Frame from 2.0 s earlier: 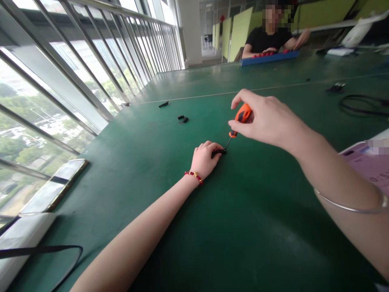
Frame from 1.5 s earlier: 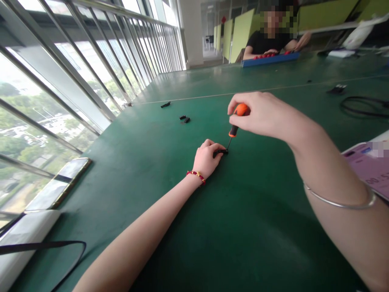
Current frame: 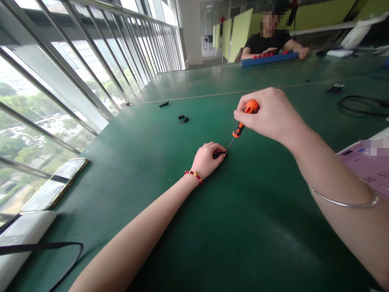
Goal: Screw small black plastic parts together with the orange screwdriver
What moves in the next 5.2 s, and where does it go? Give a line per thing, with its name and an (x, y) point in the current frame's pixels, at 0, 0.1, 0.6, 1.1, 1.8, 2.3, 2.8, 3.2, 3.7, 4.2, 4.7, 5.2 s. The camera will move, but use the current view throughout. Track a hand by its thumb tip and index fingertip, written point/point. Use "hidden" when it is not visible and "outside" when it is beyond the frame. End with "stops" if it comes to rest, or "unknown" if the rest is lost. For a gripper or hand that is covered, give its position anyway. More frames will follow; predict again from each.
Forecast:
orange and black screwdriver: (240, 127) (240, 128) (238, 129) (238, 129) (238, 127) (239, 129) (241, 129) (238, 129) (239, 131) (236, 131) (239, 134) (235, 147)
right hand: (236, 115)/(238, 121) (236, 116)/(238, 121) (235, 117)/(237, 123) (235, 117)/(237, 123) (231, 115)/(238, 118) (235, 120)/(237, 115) (234, 118)/(239, 121) (232, 122)/(235, 118) (232, 120)/(237, 122) (230, 122)/(234, 119) (229, 124)/(235, 134) (232, 152)/(228, 150)

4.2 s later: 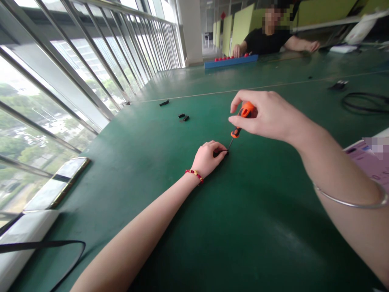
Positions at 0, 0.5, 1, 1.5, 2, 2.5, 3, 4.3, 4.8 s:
orange and black screwdriver: (238, 129) (240, 132) (236, 145) (234, 146) (233, 144) (234, 144) stops
small black plastic part: (221, 152) (220, 152) (221, 150) (221, 152) (222, 150) (223, 149) (225, 150) (104, 170) (109, 170)
left hand: (225, 153)/(226, 153) (225, 153)/(226, 153) (226, 152)/(226, 152) (226, 151)/(228, 151) (227, 151)/(228, 150) (227, 151)/(225, 150) (224, 151)/(225, 151) (105, 173)/(103, 172) (104, 173)/(103, 172)
right hand: (231, 120)/(235, 117) (230, 122)/(236, 133) (232, 151)/(229, 148) (230, 153)/(228, 150) (230, 152)/(229, 150) (232, 150)/(230, 149) (233, 150)/(231, 149) (236, 146)/(231, 148) (236, 147)/(231, 148)

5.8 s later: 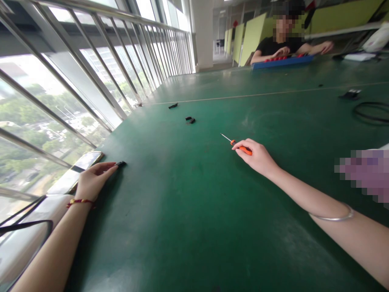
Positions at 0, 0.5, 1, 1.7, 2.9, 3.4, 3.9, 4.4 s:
orange and black screwdriver: (238, 146) (238, 146) (238, 146) (237, 146) (237, 146) (237, 146) (245, 148) (255, 171)
small black plastic part: (120, 165) (122, 165) (121, 165) (121, 165) (121, 164) (121, 165) (192, 158) (221, 159)
left hand: (119, 168)/(115, 165) (119, 167)/(118, 164) (120, 167)/(118, 165) (120, 167)/(118, 165) (122, 166)/(120, 162) (122, 166)/(119, 164) (192, 161)/(194, 159) (222, 160)/(224, 159)
right hand: (237, 150)/(233, 151) (237, 151)/(233, 152) (237, 151)/(232, 152) (237, 151)/(232, 152) (236, 151)/(232, 152) (236, 152)/(233, 152) (241, 155)/(240, 150) (249, 173)/(252, 168)

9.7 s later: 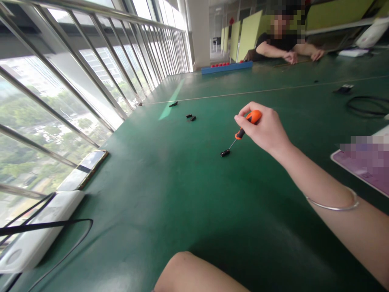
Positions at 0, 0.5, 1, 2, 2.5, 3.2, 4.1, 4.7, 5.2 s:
orange and black screwdriver: (243, 131) (242, 129) (243, 132) (242, 131) (239, 128) (239, 131) (238, 129) (241, 142) (251, 160)
small black plastic part: (225, 153) (225, 153) (225, 153) (227, 150) (226, 149) (226, 148) (227, 150) (228, 155) (229, 172)
right hand: (236, 118)/(242, 124) (237, 121)/(240, 116) (236, 121)/(241, 128) (231, 124)/(238, 125) (232, 126)/(237, 120) (230, 123)/(237, 127) (230, 127)/(235, 120) (228, 134)/(238, 138) (241, 161)/(245, 152)

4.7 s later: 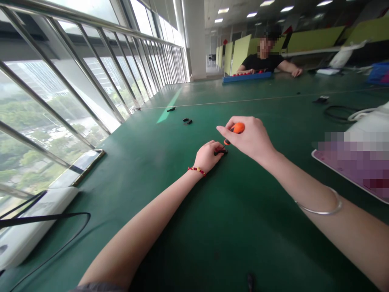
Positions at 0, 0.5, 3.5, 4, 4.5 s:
orange and black screwdriver: (231, 136) (240, 155) (285, 153) (291, 151) (296, 149)
small black plastic part: (221, 152) (222, 164) (221, 168) stops
left hand: (221, 154)/(223, 154) (222, 168)/(225, 166) (222, 172)/(225, 170) stops
right hand: (219, 130)/(228, 133) (230, 151)/(234, 144) (293, 141)/(289, 154) unknown

